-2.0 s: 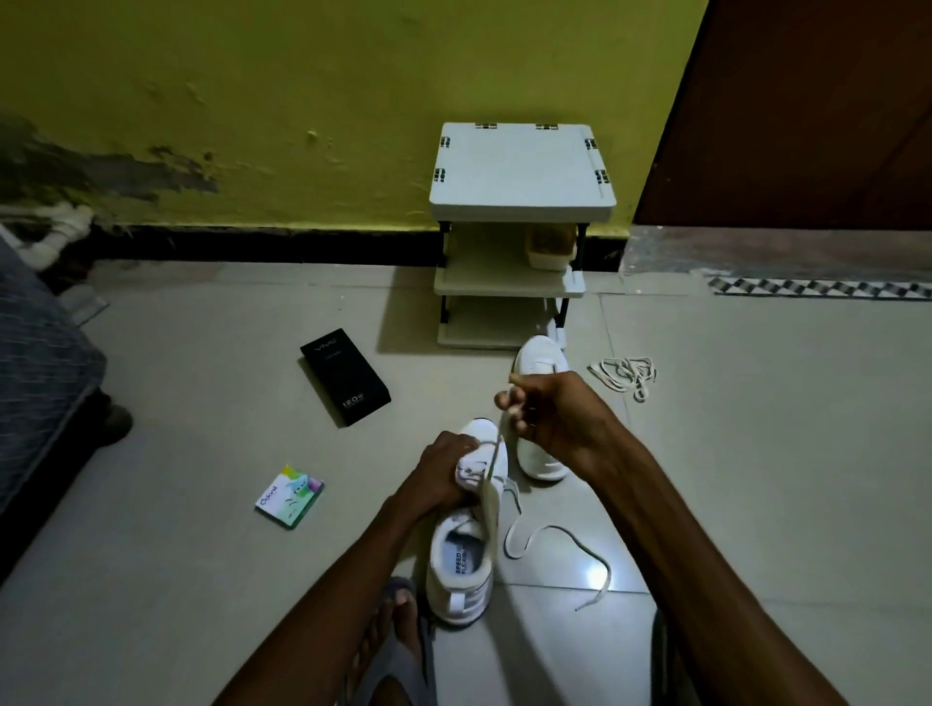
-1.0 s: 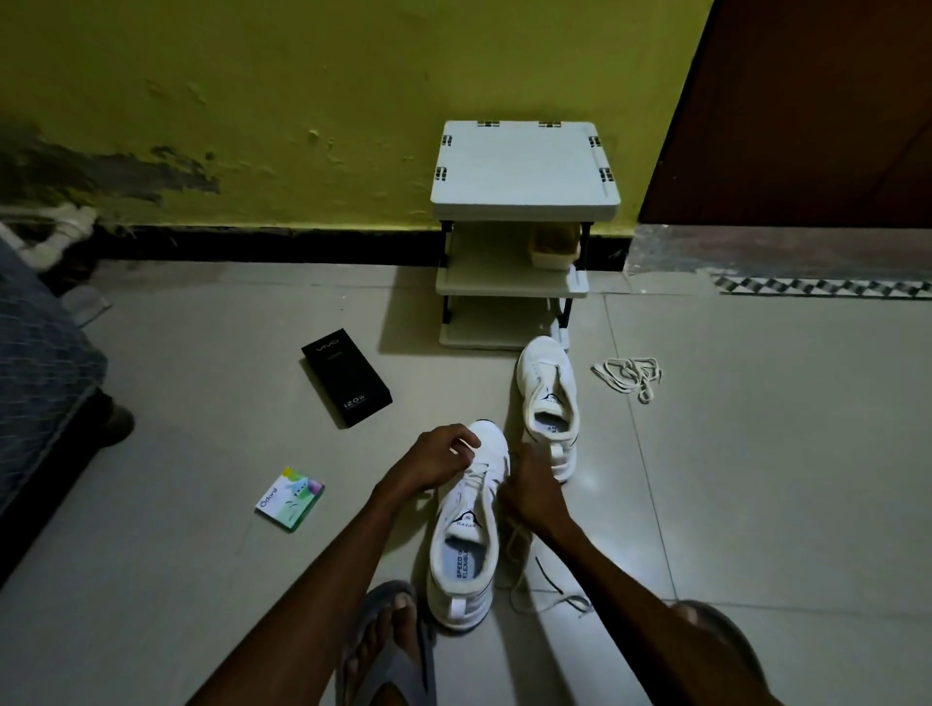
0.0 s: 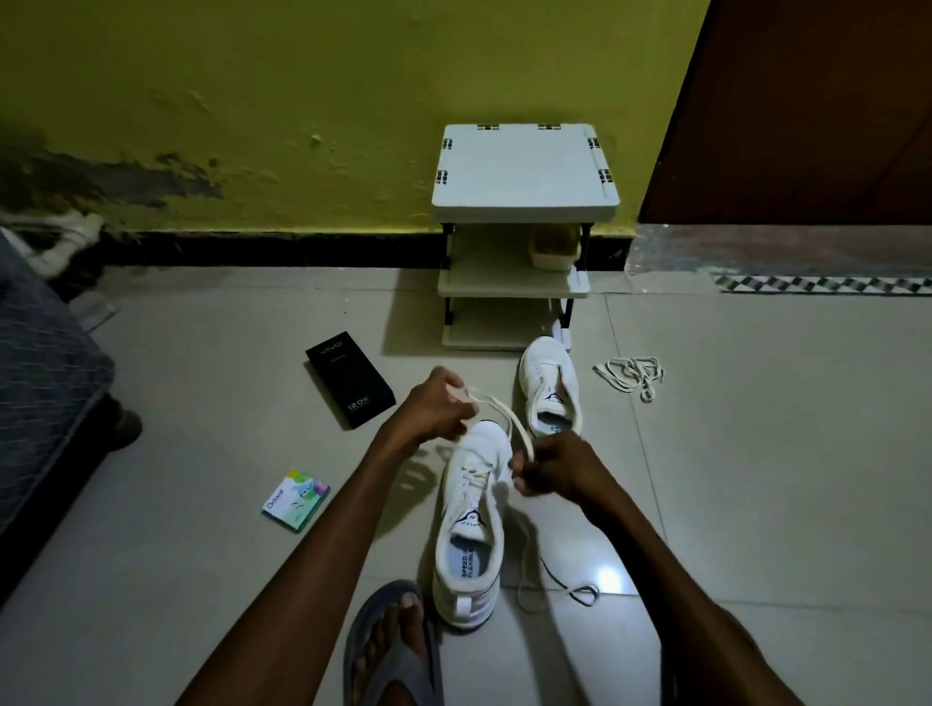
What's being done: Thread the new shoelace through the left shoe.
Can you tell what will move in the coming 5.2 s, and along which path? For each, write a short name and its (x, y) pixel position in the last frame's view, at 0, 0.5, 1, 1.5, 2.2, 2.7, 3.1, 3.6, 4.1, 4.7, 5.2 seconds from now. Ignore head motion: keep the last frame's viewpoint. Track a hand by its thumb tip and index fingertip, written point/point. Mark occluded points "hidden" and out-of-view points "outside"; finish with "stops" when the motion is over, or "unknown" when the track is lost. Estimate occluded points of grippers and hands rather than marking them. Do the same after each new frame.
white shoelace: (495, 410) (490, 448) (477, 465) (478, 475) (469, 476) (469, 475) (466, 480) (466, 482) (453, 456) (470, 479) (467, 459)
left hand: (476, 407)/(465, 392) (462, 437)/(483, 449) (479, 441)/(466, 432) (457, 487)/(455, 475) (449, 491)/(454, 487) (450, 491)/(454, 488) (445, 488)/(459, 488) (449, 486)/(457, 486) (421, 333)/(418, 323) (474, 477)/(453, 482) (468, 348)/(462, 369)
right hand: (525, 477)/(523, 481) (528, 437)/(540, 428) (482, 457)/(487, 464) (488, 473)/(494, 479) (485, 465)/(484, 479) (475, 472)/(485, 486) (464, 482)/(472, 483) (458, 480)/(488, 499) (471, 503)/(484, 514) (469, 499)/(476, 512) (476, 506)/(490, 515)

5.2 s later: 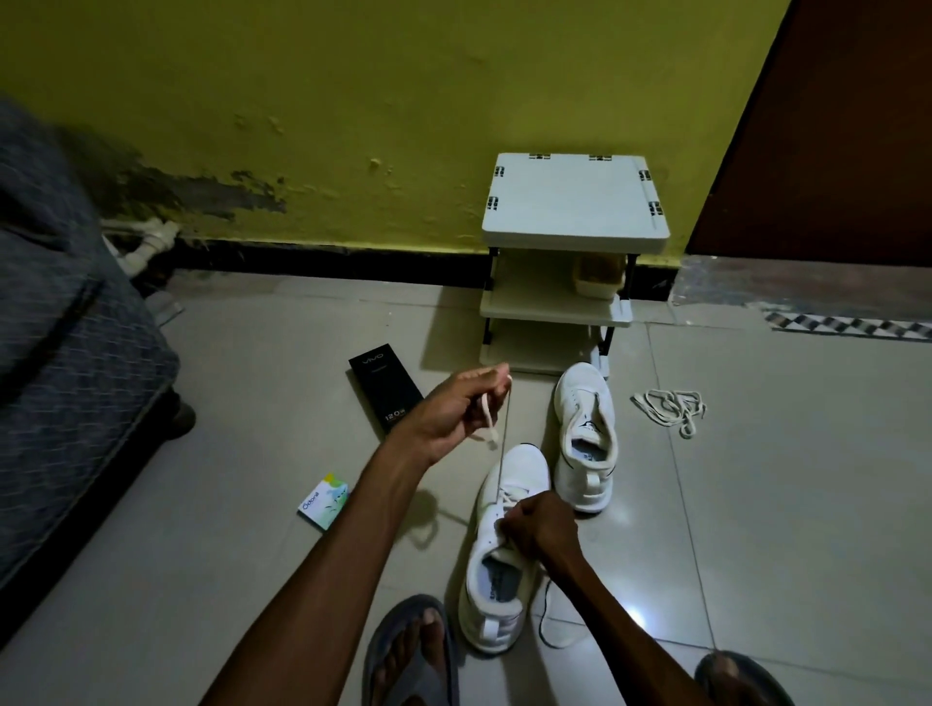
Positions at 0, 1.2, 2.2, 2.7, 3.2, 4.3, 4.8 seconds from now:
white shoelace: (501, 480) (530, 488) (507, 503) (526, 514) (532, 519) (541, 520) (547, 522)
left hand: (509, 371)/(503, 391) (545, 474)/(526, 503) (492, 485)/(497, 490) (514, 521)/(521, 511) (518, 511)/(511, 510) (530, 537)/(519, 526) (521, 533)/(512, 502)
right hand: (503, 528)/(518, 539) (521, 481)/(535, 484) (511, 523)/(526, 522) (538, 531)/(535, 537) (537, 539)/(536, 546) (554, 521)/(550, 527) (577, 488)/(574, 486)

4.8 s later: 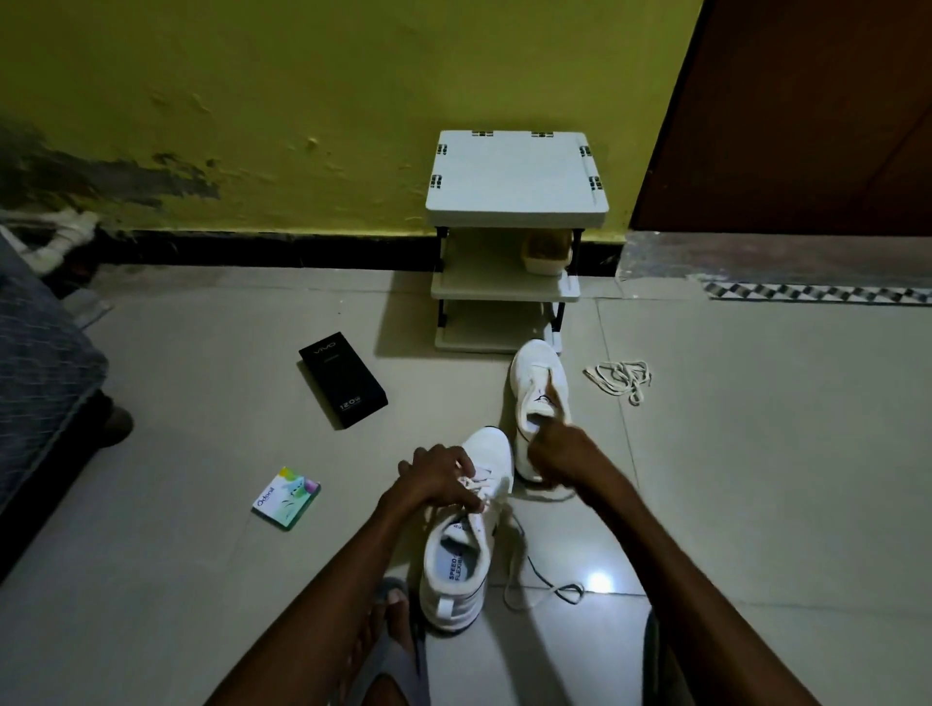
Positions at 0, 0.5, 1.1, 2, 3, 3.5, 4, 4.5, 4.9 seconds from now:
white shoelace: (504, 493) (500, 480) (497, 509) (494, 496) (489, 463) (483, 458) (492, 461) (475, 473) (466, 484)
left hand: (480, 507)/(470, 478) (478, 510)/(472, 477) (463, 509)/(460, 481) (451, 498)/(456, 482) (511, 411)/(518, 434) (447, 375)/(459, 385) (481, 456)/(485, 454) (470, 472)/(458, 445) (460, 502)/(451, 492)
right hand: (531, 459)/(529, 457) (551, 392)/(546, 396) (529, 528)/(527, 530) (505, 486)/(506, 498) (521, 412)/(519, 425) (533, 513)/(526, 527) (493, 456)/(503, 452) (486, 472)/(481, 474) (485, 498)/(482, 498)

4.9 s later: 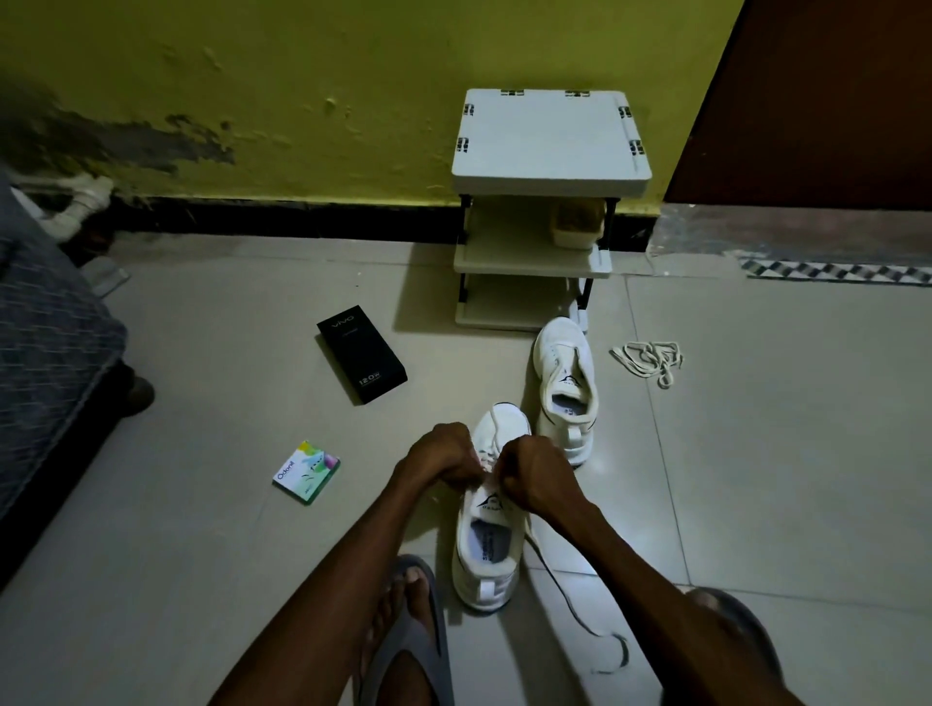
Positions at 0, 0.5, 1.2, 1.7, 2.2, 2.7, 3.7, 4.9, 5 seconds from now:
left hand: (483, 484)/(473, 474) (475, 485)/(470, 478) (464, 487)/(477, 484) (464, 470)/(470, 475) (456, 418)/(461, 411) (467, 455)/(474, 466) (458, 348)/(466, 344) (486, 459)/(490, 462) (483, 474)/(492, 472)
right hand: (509, 480)/(506, 481) (488, 471)/(502, 469) (496, 472)/(505, 479) (476, 475)/(501, 492) (484, 484)/(501, 495) (484, 483)/(493, 490) (484, 484)/(493, 491) (521, 510)/(535, 511) (526, 504)/(518, 499)

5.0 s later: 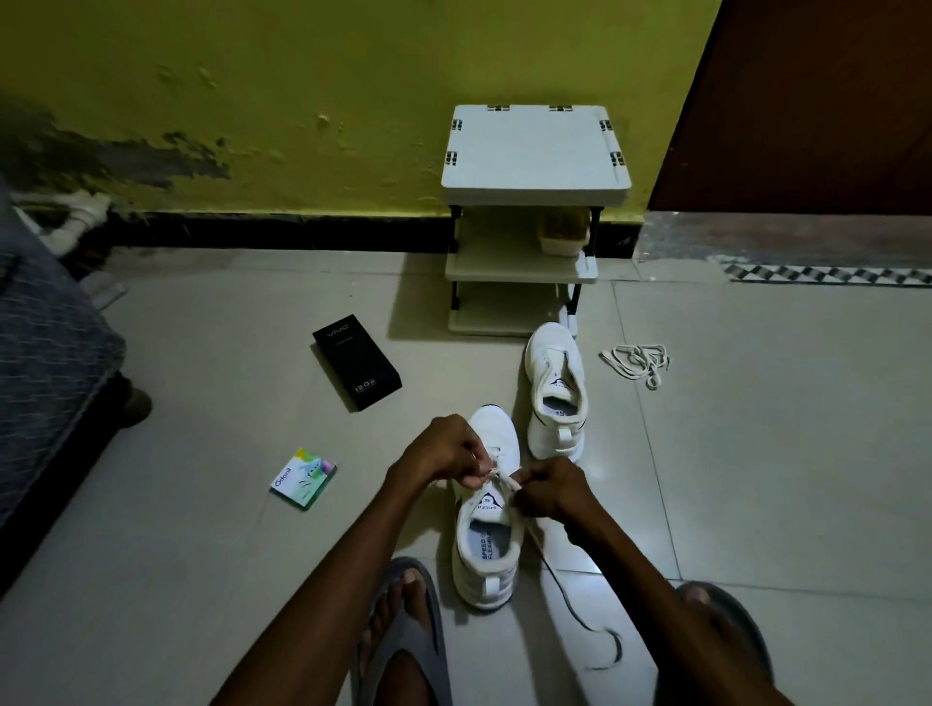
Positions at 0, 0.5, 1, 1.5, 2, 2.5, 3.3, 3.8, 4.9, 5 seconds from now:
white shoelace: (498, 475) (502, 476) (501, 479) (505, 480) (512, 435) (510, 467) (517, 470) (488, 478) (491, 470) (492, 470)
left hand: (477, 474)/(486, 472) (490, 483)/(492, 481) (505, 492)/(493, 482) (508, 484)/(500, 466) (503, 497)/(506, 470) (506, 499)/(506, 472) (490, 495)/(471, 456) (464, 487)/(472, 462) stops
right hand: (519, 503)/(512, 499) (519, 506)/(509, 493) (498, 504)/(500, 493) (505, 483)/(506, 491) (540, 352)/(537, 346) (508, 454)/(514, 484) (556, 492)/(579, 491) (494, 499)/(510, 488) (512, 485)/(528, 495) (507, 485)/(524, 491)

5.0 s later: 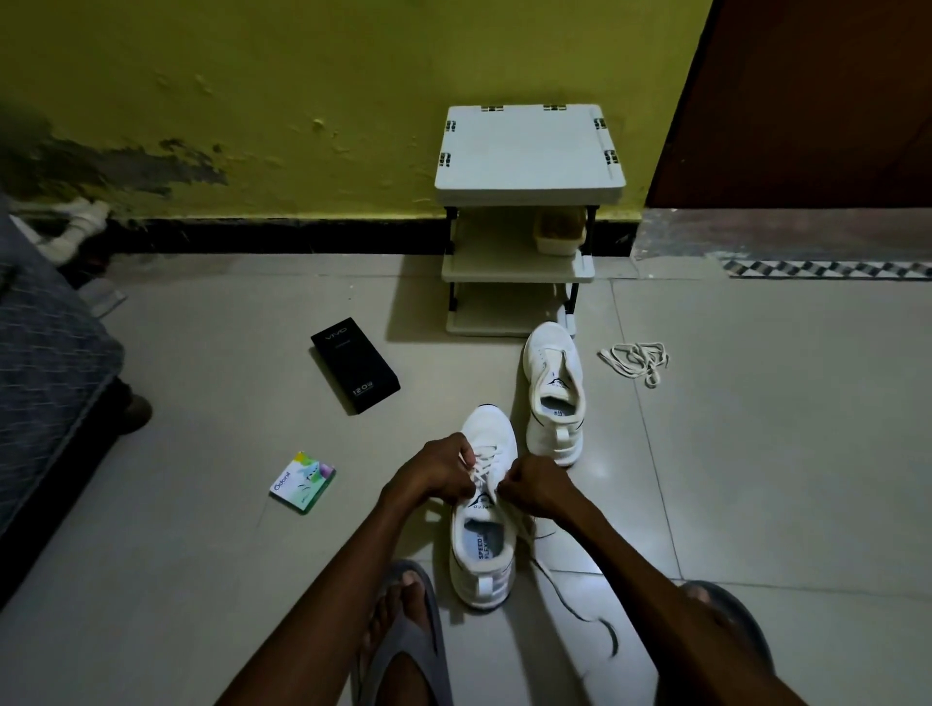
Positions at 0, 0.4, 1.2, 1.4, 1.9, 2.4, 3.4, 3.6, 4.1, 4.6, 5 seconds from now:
white shoelace: (489, 472) (499, 469) (493, 437) (487, 440) (495, 445) (484, 463) (473, 466) (472, 465) (472, 467) (459, 457) (467, 445)
left hand: (465, 494)/(472, 467) (466, 493)/(473, 468) (480, 386)/(486, 392) (478, 408)/(474, 396) (471, 438)/(488, 440) (491, 448)/(485, 466) (455, 490)/(458, 487) (455, 484)/(463, 488) (457, 490)/(465, 489) (424, 423)/(431, 436) (444, 385)/(450, 384)
right hand: (505, 486)/(521, 492) (514, 466)/(512, 468) (544, 475)/(540, 481) (515, 449)/(520, 468) (526, 425)/(539, 420) (487, 457)/(495, 467) (477, 480)/(488, 488) (481, 481)/(487, 492) (481, 481)/(479, 484) (476, 487)/(494, 497) (477, 490)/(494, 499)

